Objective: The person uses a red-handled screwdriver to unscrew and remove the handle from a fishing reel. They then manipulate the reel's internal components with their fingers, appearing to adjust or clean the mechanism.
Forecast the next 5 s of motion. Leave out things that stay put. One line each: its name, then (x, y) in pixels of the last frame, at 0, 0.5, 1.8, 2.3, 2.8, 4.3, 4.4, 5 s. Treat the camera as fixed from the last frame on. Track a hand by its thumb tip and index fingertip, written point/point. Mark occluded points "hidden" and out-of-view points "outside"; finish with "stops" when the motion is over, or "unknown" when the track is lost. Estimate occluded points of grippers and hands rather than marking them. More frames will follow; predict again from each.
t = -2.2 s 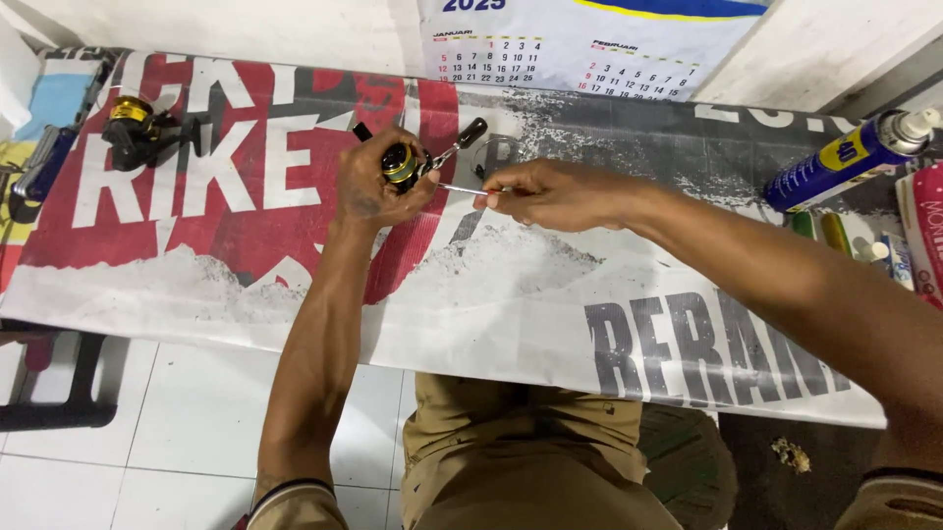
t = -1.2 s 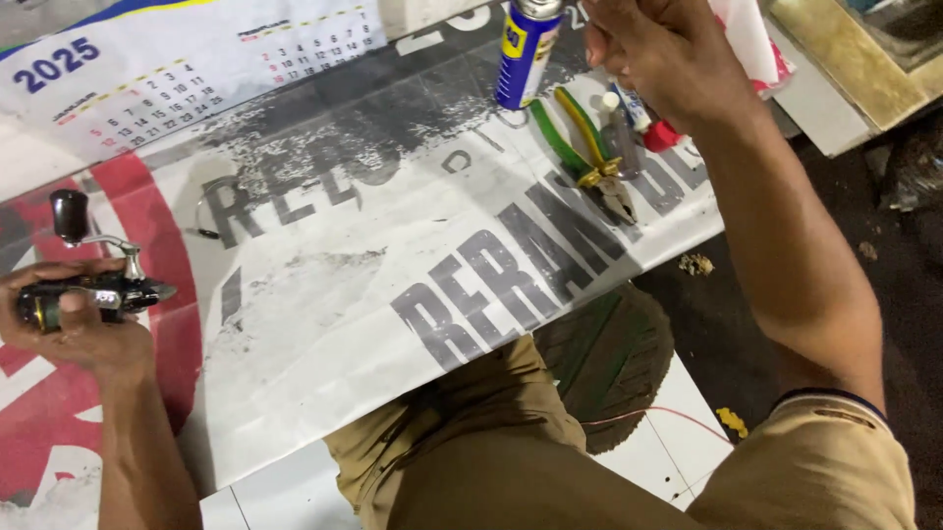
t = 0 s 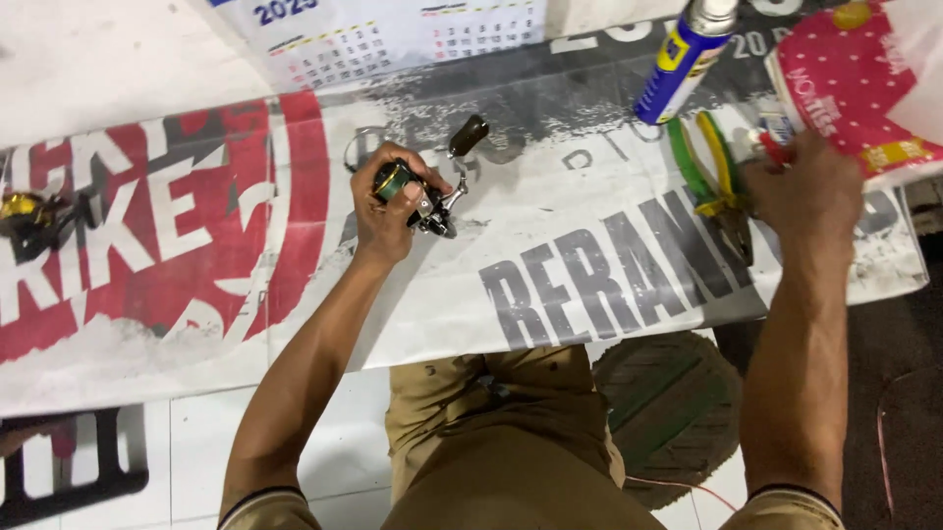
black and gold fishing reel with green line: (408, 191) (333, 206) (218, 178) (254, 185) (303, 198) (261, 192) stops
red-handled screwdriver: (772, 147) (632, 139) (320, 187) (315, 169) (340, 164) (320, 193) (317, 194) (337, 198)
left hand: (417, 181)/(423, 174) (323, 203)/(344, 182) (156, 174)/(199, 141) (207, 179)/(253, 145) (284, 193)/(313, 161) (287, 186)/(277, 182) stops
right hand: (759, 165)/(778, 169) (606, 166)/(618, 175) (366, 210)/(334, 186) (360, 194)/(342, 159) (361, 171)/(363, 150) (346, 197)/(328, 177) (343, 199)/(324, 175) (344, 199)/(341, 202)

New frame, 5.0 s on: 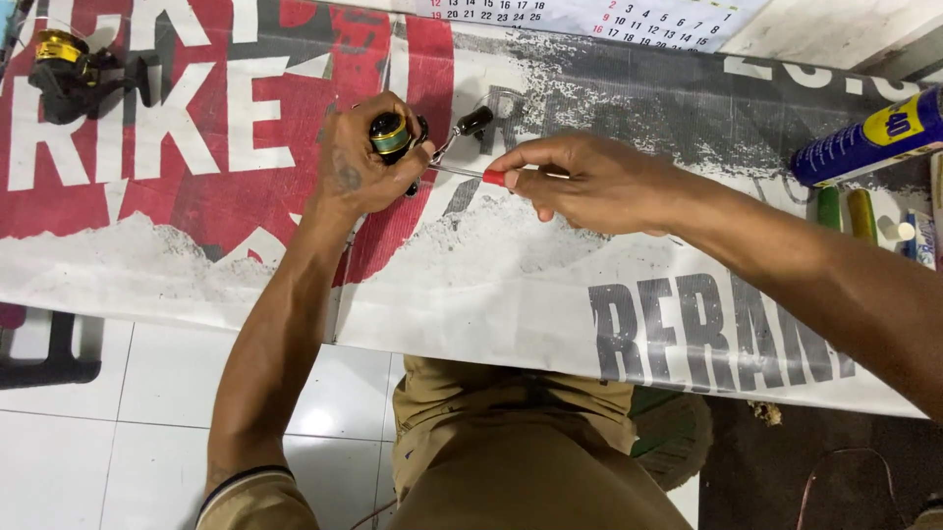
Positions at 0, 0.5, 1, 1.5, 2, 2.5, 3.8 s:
black and gold fishing reel with green line: (395, 140) (385, 141) (373, 131) stops
red-handled screwdriver: (495, 177) (481, 172) (483, 163) (476, 159) (465, 161) (470, 161) (482, 176)
left hand: (428, 142)/(414, 133) (419, 139)/(405, 134) (407, 125)/(397, 119) (407, 125)/(394, 121) (397, 122)/(390, 115) (401, 124)/(392, 118) (396, 132)/(388, 123)
right hand: (512, 183)/(489, 180) (500, 191)/(471, 147) (487, 184)/(507, 128) (475, 170)/(535, 135) (478, 180)/(514, 125) (470, 177)/(519, 112) (491, 187)/(526, 156)

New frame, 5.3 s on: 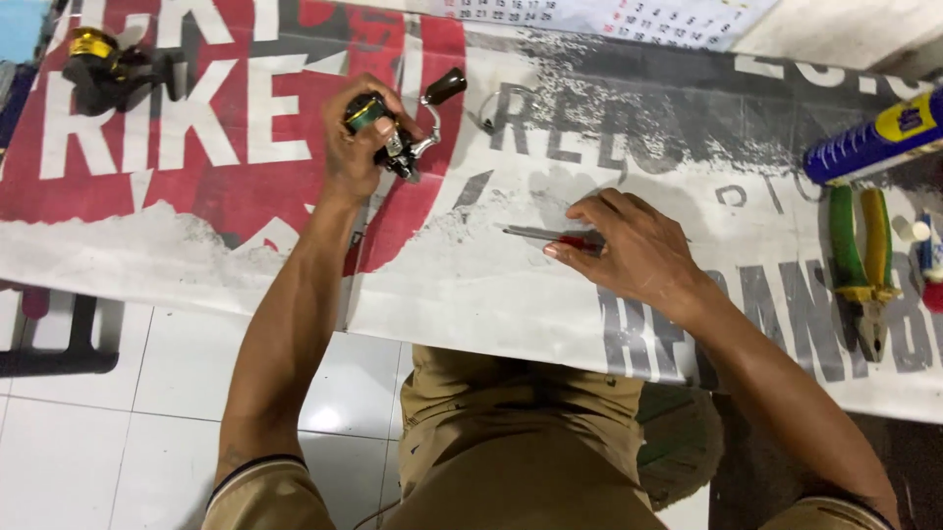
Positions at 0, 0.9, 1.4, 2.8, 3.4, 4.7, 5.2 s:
black and gold fishing reel with green line: (380, 130) (379, 128) (385, 133) (364, 115) (367, 115) (378, 127) (367, 125)
red-handled screwdriver: (572, 240) (584, 252) (600, 266) stops
left hand: (387, 120)/(400, 113) (378, 119)/(397, 106) (380, 108)/(402, 104) (368, 110)/(377, 89) (364, 107)/(381, 91) (397, 138)/(388, 106) (393, 133)/(393, 101)
right hand: (555, 251)/(573, 218) (448, 186)/(442, 161) (406, 155)/(405, 138) (448, 179)/(452, 178) (464, 187)/(460, 181) (407, 151)/(423, 140) (413, 152)/(381, 115)

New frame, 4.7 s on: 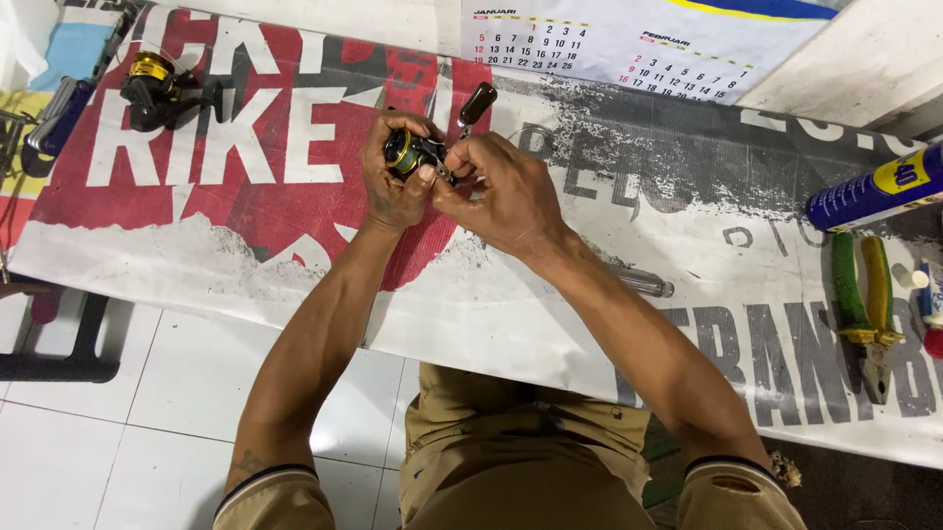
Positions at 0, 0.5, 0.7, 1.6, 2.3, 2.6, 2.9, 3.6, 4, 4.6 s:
left hand: (431, 165)/(422, 136) (428, 161)/(427, 132) (426, 161)/(428, 134) (424, 158)/(434, 140) (438, 167)/(437, 139) (443, 168)/(437, 141) (447, 167)/(440, 142) (432, 163)/(430, 138) (445, 173)/(442, 142) (442, 171)/(448, 150)
right hand: (440, 178)/(456, 168) (447, 178)/(422, 143) (441, 174)/(416, 143) (441, 180)/(423, 148) (443, 179)/(434, 162) (438, 175)/(432, 162) (447, 159)/(439, 149) (451, 168)/(443, 157) (450, 173)/(449, 158) (454, 126)/(455, 120)

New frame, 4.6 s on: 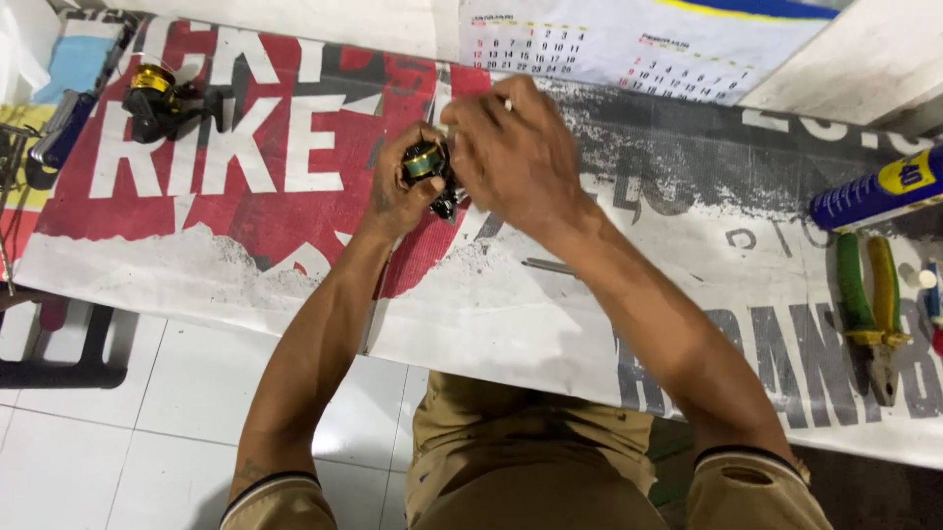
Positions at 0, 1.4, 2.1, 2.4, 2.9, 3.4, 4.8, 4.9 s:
black and gold fishing reel with green line: (427, 168) (441, 161) (467, 148) (466, 149) (471, 147) (469, 137) stops
left hand: (442, 179)/(449, 157) (440, 156)/(452, 139) (474, 162)/(486, 130) (479, 169)/(490, 131) (475, 168)/(494, 98) (477, 153)/(483, 95) (497, 154)/(490, 113) (497, 152)/(488, 114)
right hand: (453, 133)/(454, 127) (569, 97)/(551, 79) (493, 145)/(473, 106) (491, 141)/(475, 109) (489, 134)/(476, 108) (493, 126)/(485, 100) stops

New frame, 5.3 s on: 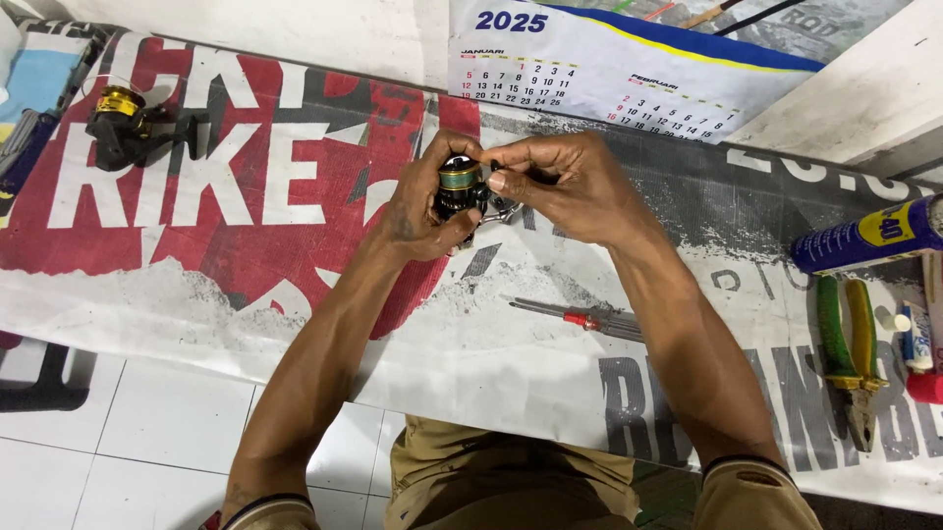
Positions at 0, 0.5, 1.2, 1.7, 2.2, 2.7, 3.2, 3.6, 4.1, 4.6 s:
left hand: (482, 212)/(479, 163) (470, 209)/(476, 163) (467, 208)/(471, 163) (465, 203)/(465, 156) (467, 203)/(466, 156) (468, 204)/(465, 156) (470, 204)/(471, 159) (465, 200)/(462, 153) (475, 199)/(455, 161) (479, 198)/(462, 159)

